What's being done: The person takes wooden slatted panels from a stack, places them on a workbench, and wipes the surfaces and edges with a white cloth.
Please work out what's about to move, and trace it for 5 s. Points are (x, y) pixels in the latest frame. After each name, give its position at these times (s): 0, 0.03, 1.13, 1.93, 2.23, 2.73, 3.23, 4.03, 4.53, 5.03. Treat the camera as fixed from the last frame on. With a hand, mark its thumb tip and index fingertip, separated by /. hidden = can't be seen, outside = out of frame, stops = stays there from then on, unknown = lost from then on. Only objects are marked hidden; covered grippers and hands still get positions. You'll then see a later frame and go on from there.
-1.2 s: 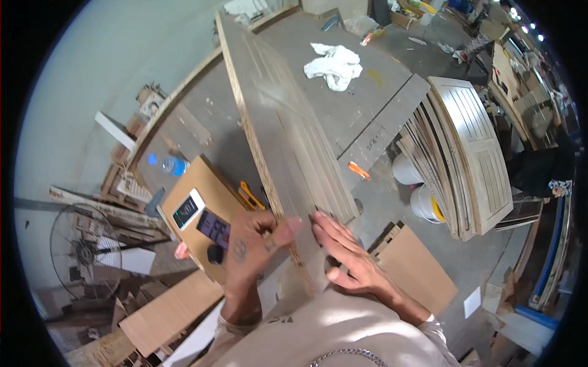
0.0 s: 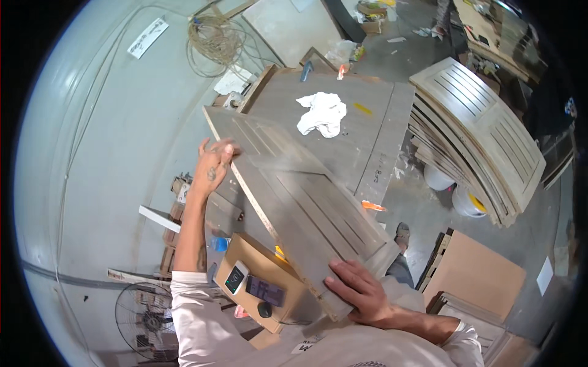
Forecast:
grey-brown slatted wooden panel: (299, 188) (302, 187) (305, 176) (304, 173) (304, 173) (306, 173) (295, 165) (292, 158) (305, 167) (290, 158)
white cloth: (322, 114) (322, 114) (322, 114) (322, 114) (322, 114) (322, 114) (322, 114) (310, 118) (291, 120) (293, 122)
left hand: (231, 147)/(236, 151) (235, 146)/(241, 152) (252, 126)/(255, 140) (261, 121)/(266, 104) (261, 120)/(265, 103) (260, 118)/(266, 103) (250, 120)/(225, 115) (238, 146)/(246, 163) (249, 140)/(247, 149) (250, 138)/(245, 147)
right hand: (348, 304)/(330, 277) (347, 303)/(330, 276) (346, 294)/(353, 261) (345, 298)/(354, 260) (348, 294)/(358, 257) (348, 288)/(360, 255) (373, 280)/(360, 240) (319, 130)/(320, 121) (281, 149)/(270, 138) (275, 143)/(269, 136)

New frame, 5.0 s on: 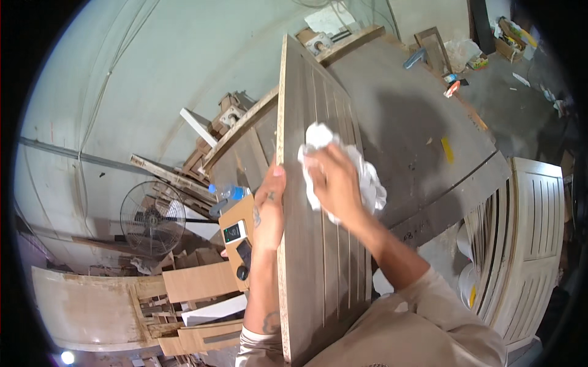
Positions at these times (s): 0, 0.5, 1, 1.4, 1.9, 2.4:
grey-brown slatted wooden panel: (317, 206) (324, 203) (323, 207) (338, 191) (357, 213) (390, 188)
white cloth: (345, 168) (355, 180) (338, 170) (350, 130) (363, 176) hidden
left hand: (278, 166)/(279, 156) (286, 162)/(286, 151) (279, 165)/(280, 158) (290, 158)/(290, 149) (316, 152)/(345, 146) (359, 211)/(375, 221)
right hand: (313, 172)/(309, 162) (315, 155)/(313, 146) (307, 160)/(299, 150) (334, 108)/(334, 100) (329, 271)/(352, 204) (396, 266)/(406, 233)

